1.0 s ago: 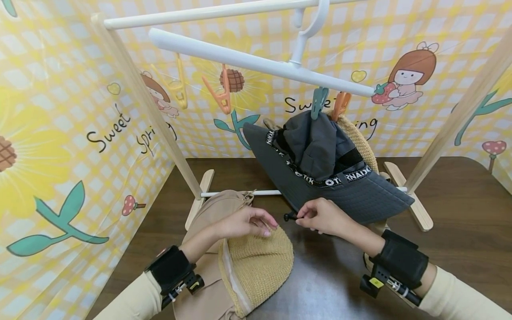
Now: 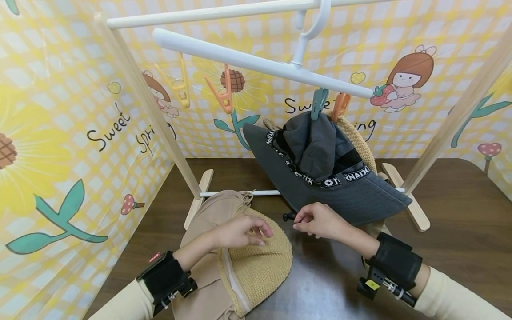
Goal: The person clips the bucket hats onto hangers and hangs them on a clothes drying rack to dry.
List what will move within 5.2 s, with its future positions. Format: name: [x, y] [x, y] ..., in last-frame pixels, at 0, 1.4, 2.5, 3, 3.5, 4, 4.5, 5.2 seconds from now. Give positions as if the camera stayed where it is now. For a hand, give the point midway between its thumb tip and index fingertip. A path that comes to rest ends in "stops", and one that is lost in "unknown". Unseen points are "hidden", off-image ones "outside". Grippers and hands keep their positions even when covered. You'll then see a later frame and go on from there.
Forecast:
left hand: [259, 239] [251, 244] [260, 245] [258, 248] [255, 250] stops
right hand: [287, 225] [282, 239] [279, 243] [277, 244] [275, 246] [272, 248] [275, 247] [278, 246]

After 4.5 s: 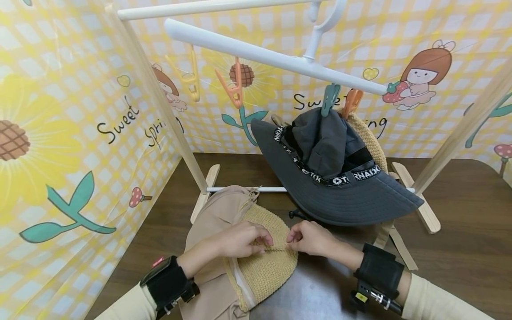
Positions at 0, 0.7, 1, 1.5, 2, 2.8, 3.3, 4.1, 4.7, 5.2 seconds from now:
right hand: [281, 244] [284, 243] [284, 243] [283, 244] [280, 243] [280, 241] [280, 239] [280, 244] [283, 234] [283, 227]

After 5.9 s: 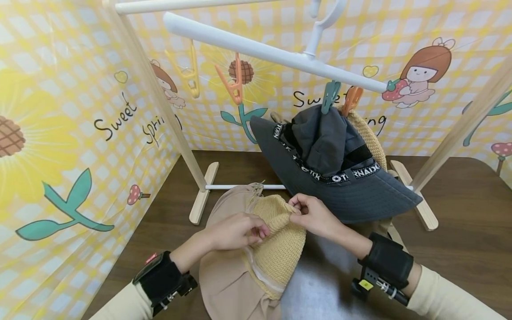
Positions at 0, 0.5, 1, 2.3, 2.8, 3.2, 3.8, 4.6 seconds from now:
straw bucket hat with beige fabric brim: [256, 252] [259, 250] [260, 250] [262, 245] [264, 242] [264, 239] [265, 237] [266, 233]
right hand: [282, 212] [278, 205] [278, 201] [275, 193] [275, 191] [273, 188] [271, 185] [267, 179]

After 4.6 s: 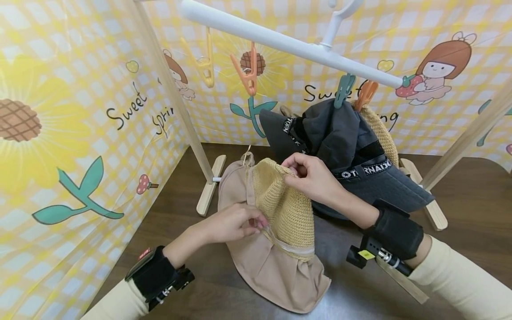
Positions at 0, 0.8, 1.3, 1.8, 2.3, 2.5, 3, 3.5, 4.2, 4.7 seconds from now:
straw bucket hat with beige fabric brim: [274, 227] [277, 218] [279, 215] [280, 210] [281, 209] [281, 208] [282, 205] [283, 201] [283, 195] [283, 190]
right hand: [277, 174] [274, 163] [274, 160] [274, 157] [273, 156] [272, 156] [272, 154] [269, 152] [268, 149] [269, 145]

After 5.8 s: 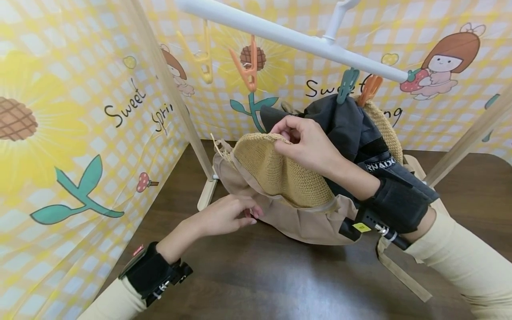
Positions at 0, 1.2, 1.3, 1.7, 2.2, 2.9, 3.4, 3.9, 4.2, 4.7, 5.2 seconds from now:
straw bucket hat with beige fabric brim: [281, 185] [278, 181] [278, 180] [277, 178] [277, 174] [275, 168] [274, 167] [273, 165] stops
left hand: [250, 218] [246, 217] [246, 217] [245, 216] [246, 216] [246, 215] [245, 215] [245, 215] [244, 212] [239, 196] [234, 160]
right hand: [267, 140] [263, 133] [262, 132] [261, 129] [262, 124] [261, 117] [259, 115] [258, 113] stops

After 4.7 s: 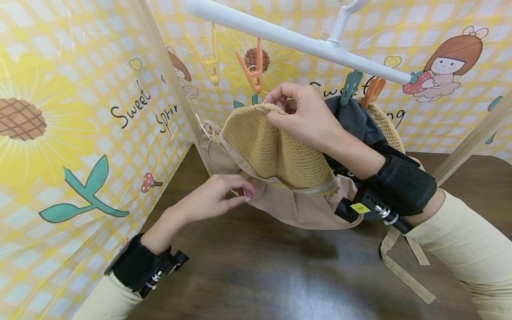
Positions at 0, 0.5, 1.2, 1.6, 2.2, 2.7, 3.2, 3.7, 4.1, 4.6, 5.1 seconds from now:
left hand: [243, 197] [239, 161] [236, 138] [233, 121] [236, 85] [247, 63] [247, 55] [247, 54] [245, 58] [246, 61] [245, 64]

